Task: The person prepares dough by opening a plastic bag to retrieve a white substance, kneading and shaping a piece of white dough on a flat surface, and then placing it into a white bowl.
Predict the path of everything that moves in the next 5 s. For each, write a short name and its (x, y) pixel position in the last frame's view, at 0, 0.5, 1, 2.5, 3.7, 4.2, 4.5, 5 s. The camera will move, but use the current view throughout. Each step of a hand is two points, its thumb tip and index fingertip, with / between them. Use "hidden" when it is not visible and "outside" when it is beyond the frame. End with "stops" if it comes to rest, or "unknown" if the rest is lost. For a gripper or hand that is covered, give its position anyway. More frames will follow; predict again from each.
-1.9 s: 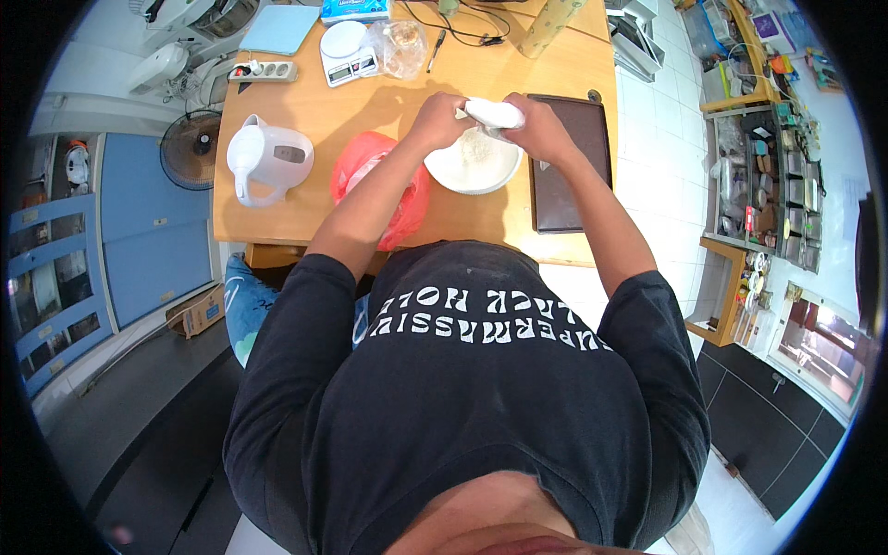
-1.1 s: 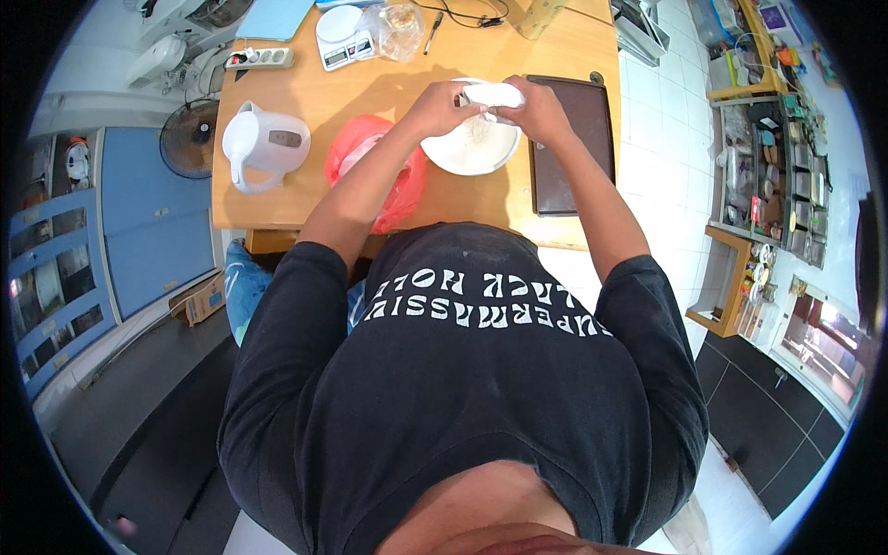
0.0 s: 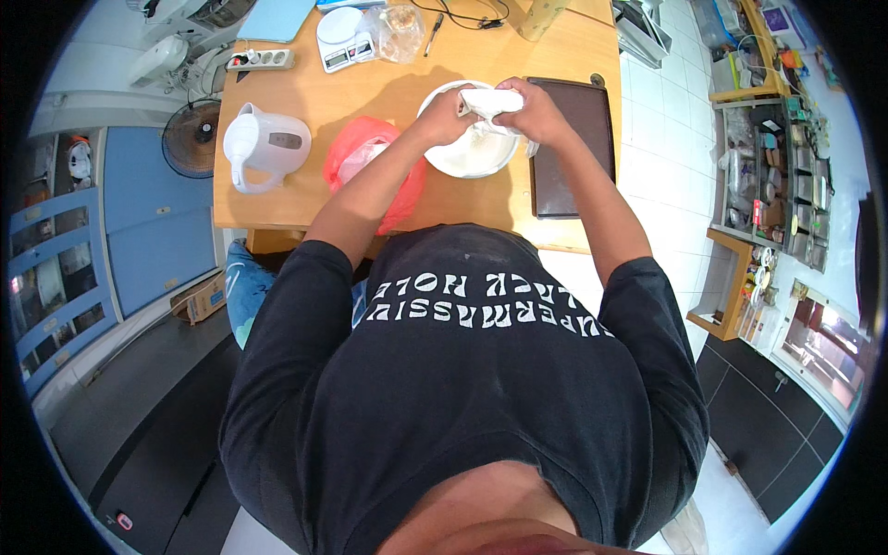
right hand: (496, 123)/(497, 95) (487, 124)/(490, 97) (492, 117)/(497, 91) (487, 120)/(499, 93) (488, 111)/(505, 87) (497, 106)/(505, 82) (496, 105)/(507, 83) (491, 113)/(504, 91)

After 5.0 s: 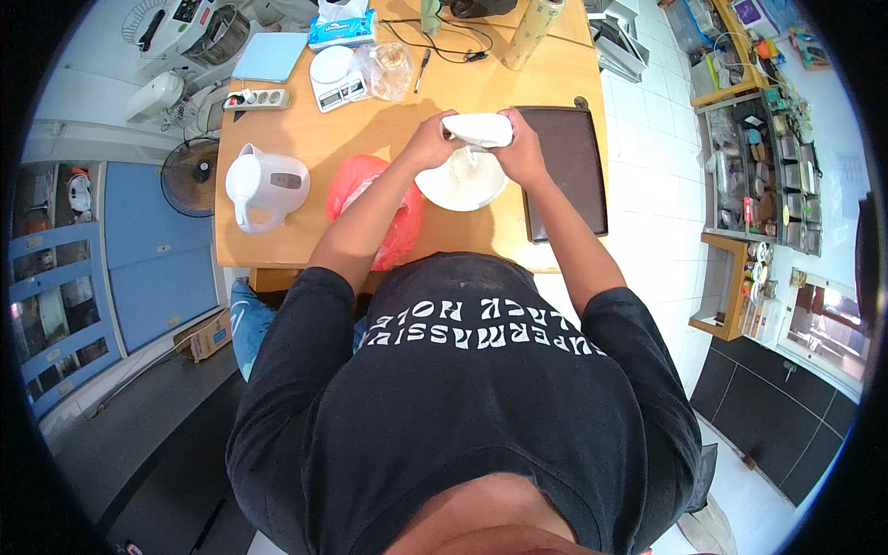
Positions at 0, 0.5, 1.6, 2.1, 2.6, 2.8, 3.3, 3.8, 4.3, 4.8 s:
left hand: (468, 146)/(466, 129) (476, 145)/(475, 120) (474, 148)/(479, 116) (473, 149)/(477, 118) (470, 151)/(472, 128) (469, 147)/(468, 127) stops

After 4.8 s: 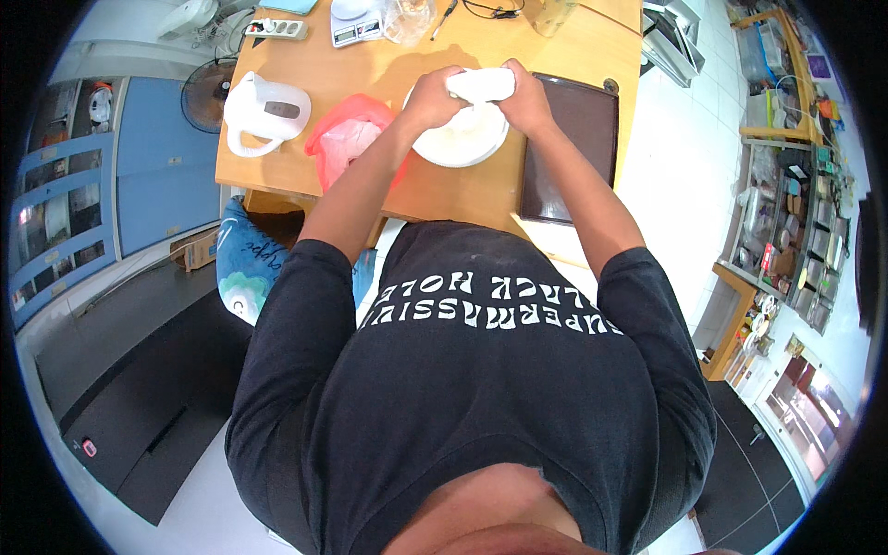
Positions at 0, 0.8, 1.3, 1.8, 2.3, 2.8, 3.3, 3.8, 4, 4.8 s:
small plastic bag of white paste: (480, 85) (476, 95) (478, 89) (473, 88) (474, 88) (463, 86) (467, 88) (465, 94) (464, 94) (469, 89)
left hand: (470, 104)/(468, 80) (469, 112)/(466, 91) (471, 105)/(469, 84) (470, 104)/(466, 81) (467, 108)/(468, 84) (455, 96)/(453, 75) (462, 108)/(462, 80) (457, 104)/(454, 89) (458, 106)/(452, 90) (462, 101)/(460, 82)
right hand: (490, 93)/(496, 78) (487, 104)/(492, 88) (486, 97)/(492, 82) (478, 96)/(488, 81) (476, 98)/(488, 83) (469, 102)/(477, 85) (478, 98)/(477, 80) (473, 109)/(469, 91) (474, 105)/(467, 90) (482, 100)/(474, 82)

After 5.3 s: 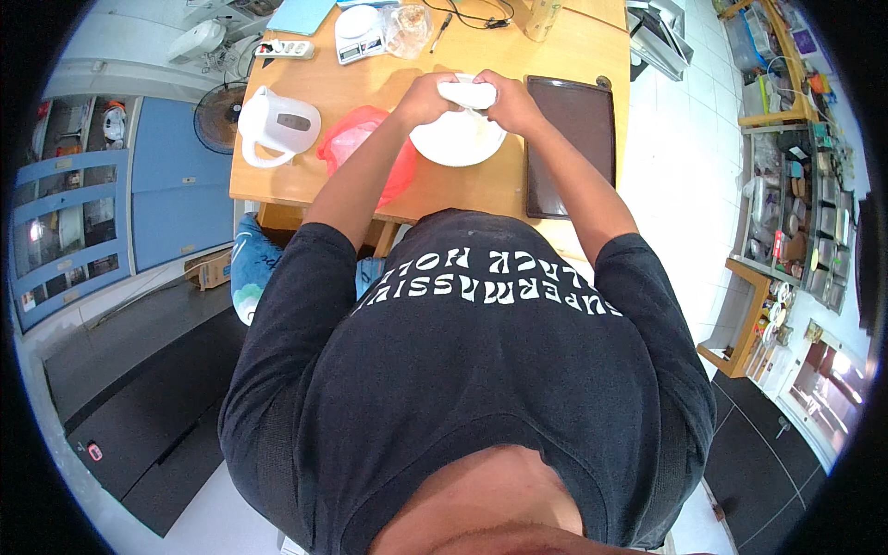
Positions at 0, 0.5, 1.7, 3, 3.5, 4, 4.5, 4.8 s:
right hand: (485, 108)/(475, 87) (478, 105)/(479, 86) (484, 105)/(495, 81) (471, 120)/(477, 98) (474, 109)/(483, 94) (482, 107)/(489, 88) stops

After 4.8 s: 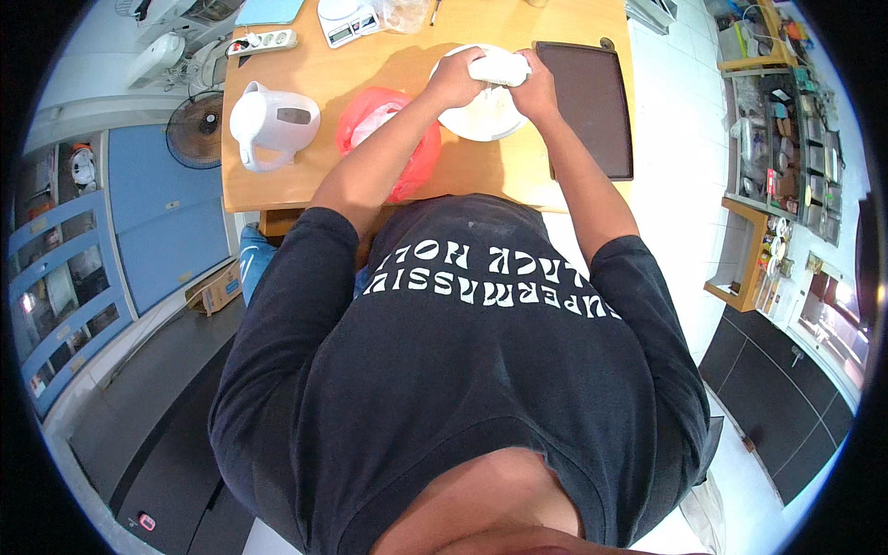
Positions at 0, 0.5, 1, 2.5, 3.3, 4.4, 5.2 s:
left hand: (488, 85)/(485, 66) (477, 87)/(477, 66) (475, 94)/(473, 73) (484, 94)/(487, 71) (486, 89)/(486, 71) (471, 84)/(471, 65) (477, 69)/(482, 54)
right hand: (503, 77)/(510, 61) (495, 81)/(499, 63) (489, 88)/(491, 72) (495, 86)/(504, 69) (488, 91)/(494, 74) (487, 94)/(493, 71) (505, 85)/(509, 68)

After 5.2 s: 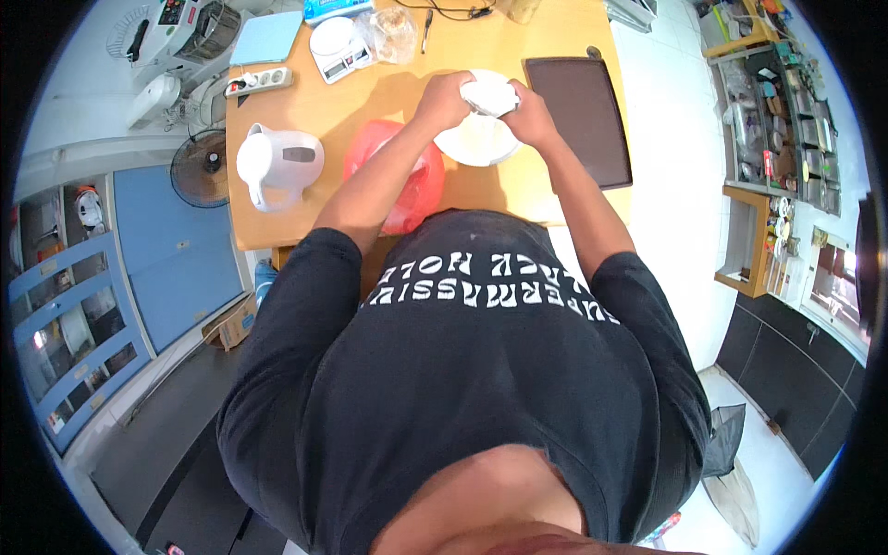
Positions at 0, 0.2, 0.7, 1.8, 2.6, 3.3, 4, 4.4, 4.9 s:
small plastic bag of white paste: (488, 97) (488, 112) (488, 111) (492, 120) (497, 124) (500, 142) (497, 137) (501, 140) (501, 147)
left hand: (472, 103)/(475, 88) (472, 119)/(474, 101) (473, 118)/(476, 99) (475, 124)/(479, 104) (473, 119)/(483, 106) (476, 135)/(487, 127) (480, 131)/(478, 120) (480, 130)/(475, 123) (486, 130)/(483, 126)
right hand: (499, 116)/(502, 99) (499, 122)/(501, 103) (498, 126)/(506, 103) (503, 134)/(510, 117) (510, 124)/(501, 128) (516, 139)/(507, 151) (519, 137)/(512, 151) (522, 140)/(515, 155) (519, 144)/(508, 165)

